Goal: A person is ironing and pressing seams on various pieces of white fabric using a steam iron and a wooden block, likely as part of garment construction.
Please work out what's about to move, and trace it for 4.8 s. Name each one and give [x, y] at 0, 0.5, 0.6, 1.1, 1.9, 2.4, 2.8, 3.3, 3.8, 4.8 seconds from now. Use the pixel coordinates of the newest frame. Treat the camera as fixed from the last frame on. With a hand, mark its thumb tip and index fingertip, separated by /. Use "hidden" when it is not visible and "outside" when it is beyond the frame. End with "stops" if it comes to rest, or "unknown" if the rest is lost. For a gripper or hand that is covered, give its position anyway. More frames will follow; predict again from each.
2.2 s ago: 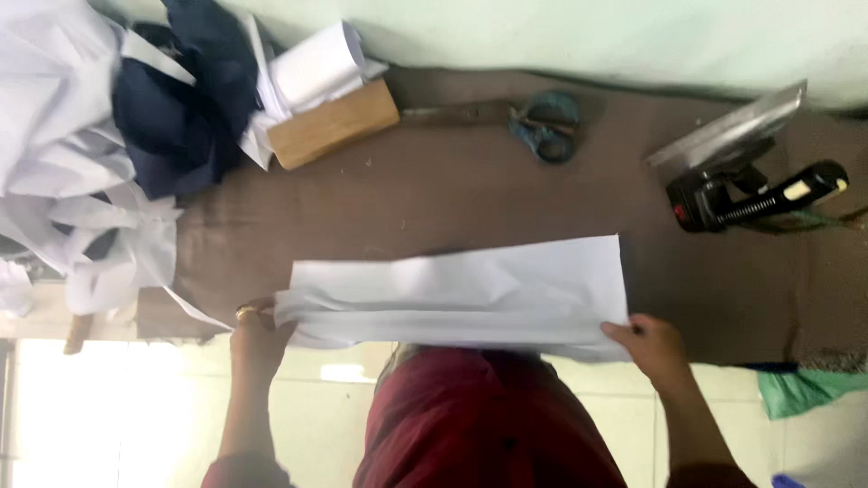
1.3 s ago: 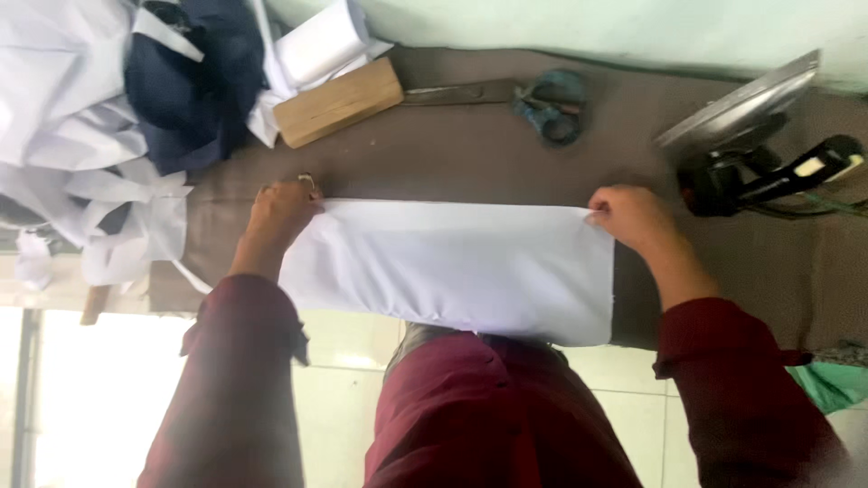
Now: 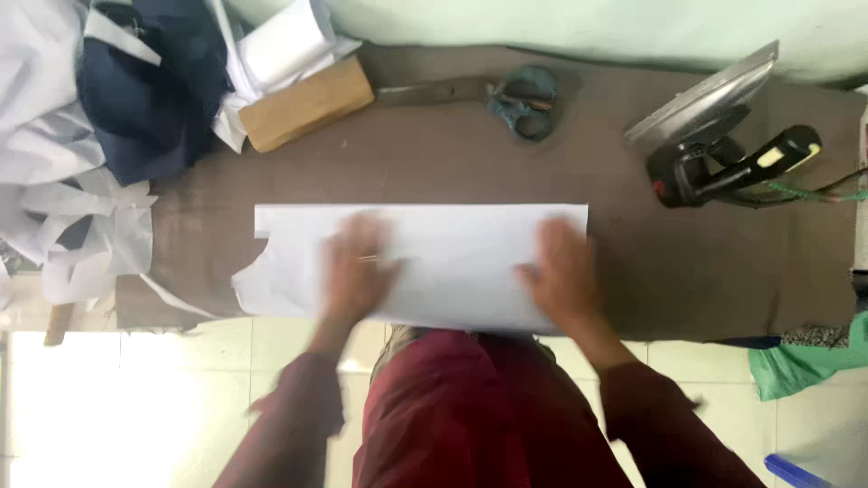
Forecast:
steam iron: [715, 136] [715, 136] [715, 136] [715, 136] [715, 136] [715, 136] [715, 136] [697, 138] [661, 225] [613, 201]
left hand: [396, 264]/[384, 225] [501, 226]/[508, 205] [512, 227]/[522, 205] [538, 249]/[527, 213] [547, 255]/[522, 220] [554, 256]/[549, 220] [563, 256]/[556, 220] [564, 258]/[554, 220] [559, 262]/[546, 222] [426, 213]/[425, 224]
right hand: [517, 267]/[537, 228] [563, 211]/[560, 199] [566, 209]/[564, 205] [570, 217]/[563, 221] [575, 229]/[565, 221] [583, 231]/[574, 219] [589, 231]/[578, 217] [695, 161]/[707, 156] [631, 227]/[666, 209] [493, 241]/[479, 211]

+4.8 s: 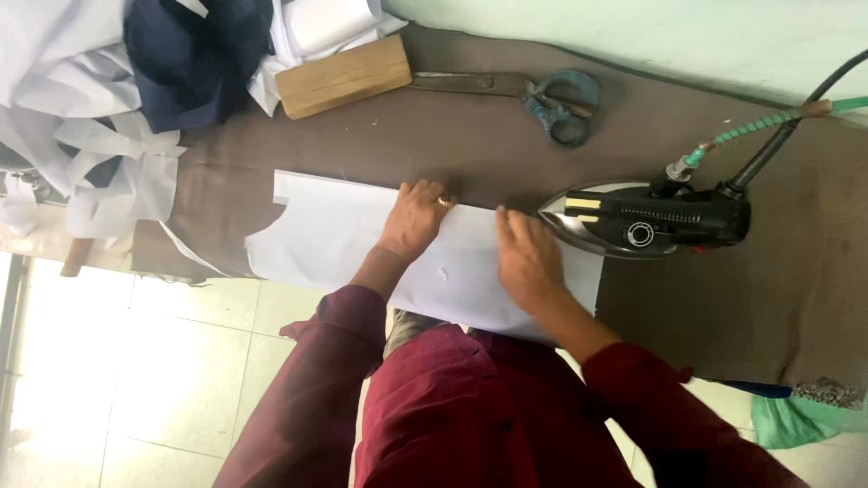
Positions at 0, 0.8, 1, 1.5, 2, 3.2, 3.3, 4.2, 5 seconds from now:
steam iron: [640, 221] [640, 221] [640, 221] [629, 218] [548, 209] [540, 208] stops
left hand: [446, 203]/[443, 215] [432, 212]/[432, 214] [431, 226]/[437, 206] [424, 239]/[440, 204] [423, 239]/[437, 206] [320, 189]/[318, 200] [316, 188]/[316, 196] [309, 204]/[314, 208] [308, 223]/[293, 191]
right hand: [508, 242]/[499, 210] [484, 239]/[476, 215] [482, 236]/[471, 212] [621, 226]/[625, 192] [521, 195]/[530, 180] [408, 214]/[387, 200] [399, 208]/[378, 197] [375, 206]/[355, 202] [325, 217]/[321, 191]

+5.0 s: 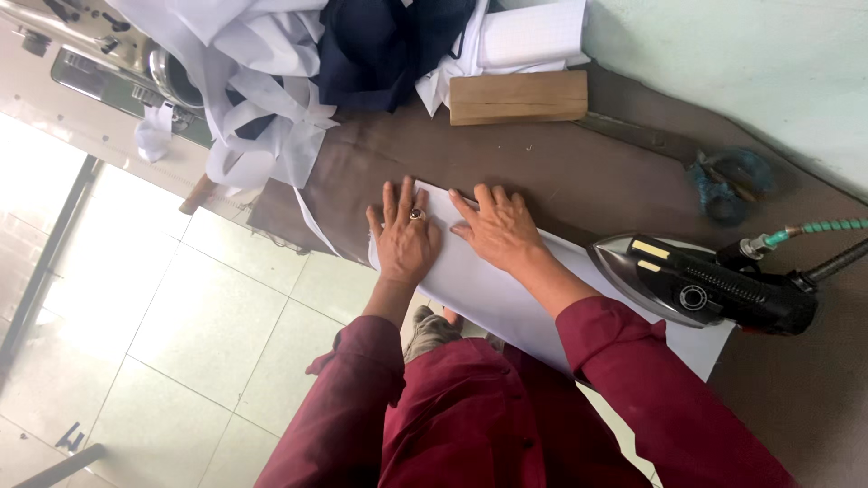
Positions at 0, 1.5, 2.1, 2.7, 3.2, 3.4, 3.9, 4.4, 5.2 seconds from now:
steam iron: [698, 282] [698, 282] [698, 282] [698, 282] [690, 287] [652, 271] [575, 240] [528, 218] [485, 202]
left hand: [429, 225]/[423, 190] [435, 207]/[440, 189] [484, 199]/[432, 181] [504, 211]/[433, 181] [505, 213]/[429, 182] [506, 215]/[433, 181] [469, 206]/[434, 182] [418, 212]/[399, 164] [507, 144]/[513, 98]
right hand: [457, 227]/[454, 199] [443, 232]/[434, 207] [498, 278]/[525, 232] [504, 284]/[536, 241] [667, 272]/[663, 246] [621, 255]/[631, 234] [540, 214]/[554, 199] [488, 194]/[502, 176] [440, 185]/[458, 166]

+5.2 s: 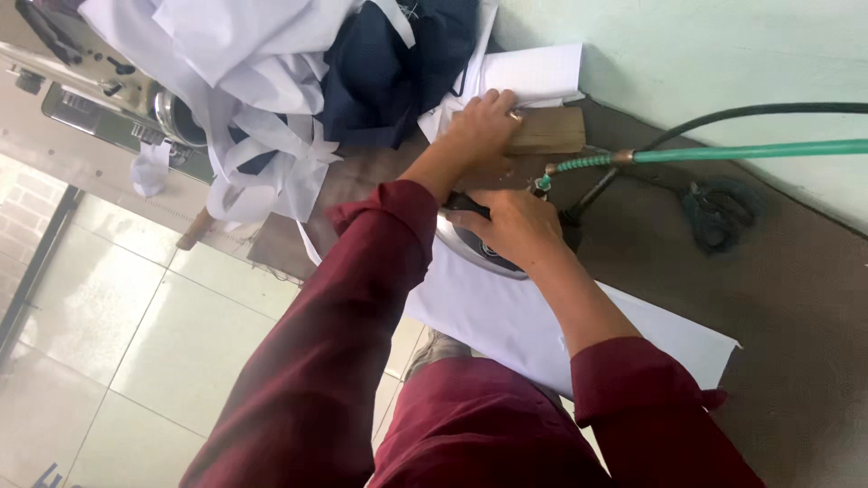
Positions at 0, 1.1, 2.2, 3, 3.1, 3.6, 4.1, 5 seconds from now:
steam iron: [495, 233] [583, 272] [745, 341] [831, 390] [848, 399] outside outside outside
wooden block: [522, 131] [430, 209] [545, 262] [633, 297] [642, 303] [684, 317] [750, 352] [775, 362]
left hand: [508, 172]/[513, 127] [411, 207]/[424, 194] [510, 261]/[524, 242] [586, 288]/[597, 276] [592, 293]/[605, 279] [611, 308]/[643, 285] [670, 331]/[691, 312] [698, 339]/[718, 328]
right hand: [451, 217]/[466, 197] [547, 250]/[557, 230] [704, 319]/[706, 292] [789, 362]/[787, 335] [806, 372]/[803, 343] [839, 402]/[836, 386] [865, 377]/outside [818, 396]/[825, 389]

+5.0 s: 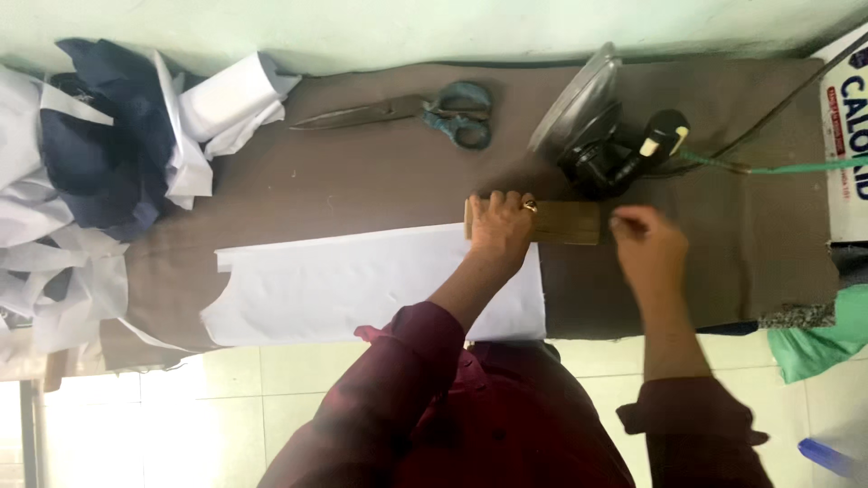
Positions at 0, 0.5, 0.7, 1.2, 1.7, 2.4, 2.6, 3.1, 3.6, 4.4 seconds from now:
steam iron: [599, 133] [599, 133] [599, 133] [599, 133] [599, 133] [599, 133] [599, 133] [599, 133] [599, 133] [594, 244]
wooden block: [532, 221] [317, 239] [274, 227] [262, 191] stops
left hand: [512, 229]/[525, 210] [316, 253]/[313, 236] [282, 246]/[277, 216] [403, 250]/[409, 229] [432, 290]/[402, 247] [493, 299]/[482, 251] [492, 300]/[477, 254] [505, 288]/[489, 248] [514, 281]/[507, 246] [505, 287]/[487, 245]
right hand: [618, 224]/[621, 215] [531, 223]/[530, 219] [505, 228]/[500, 217] [509, 226]/[513, 231] [509, 253]/[500, 244] [487, 281]/[498, 245] [502, 279]/[514, 245] [507, 278]/[518, 243] [579, 230]/[617, 211] [571, 248]/[576, 222]

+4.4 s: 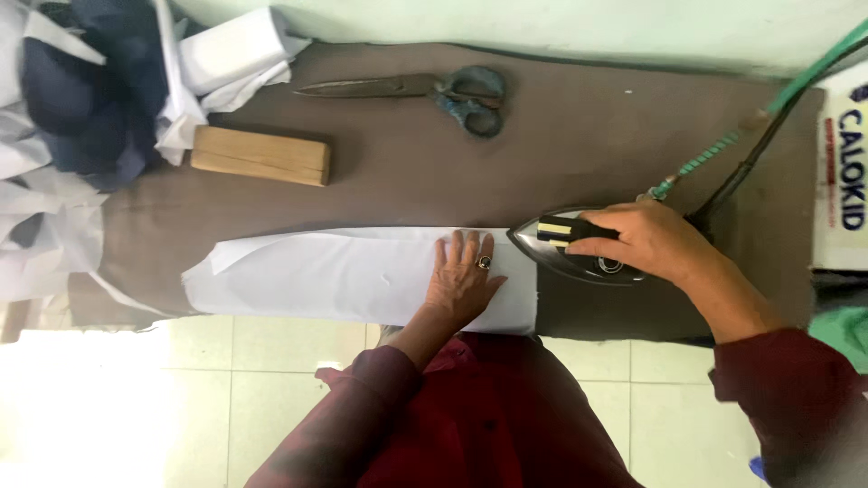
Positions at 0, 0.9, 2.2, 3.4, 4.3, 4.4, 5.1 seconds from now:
white fabric panel: [364, 278] [384, 276] [372, 280] [359, 284] stops
steam iron: [599, 245] [555, 229] [555, 229] [462, 230] [351, 236] [344, 236] [258, 234]
left hand: [501, 281]/[488, 237] [235, 230]/[240, 240] [233, 246]/[235, 232] [322, 234]/[238, 226] [289, 237]/[250, 227] [283, 241]/[248, 228] [241, 265]/[196, 228]
right hand: [577, 246]/[583, 222] [341, 287]/[339, 235] [264, 263]/[247, 248] [424, 229]/[429, 210] [286, 225]/[314, 206] [278, 227]/[307, 208] [181, 224]/[224, 205]

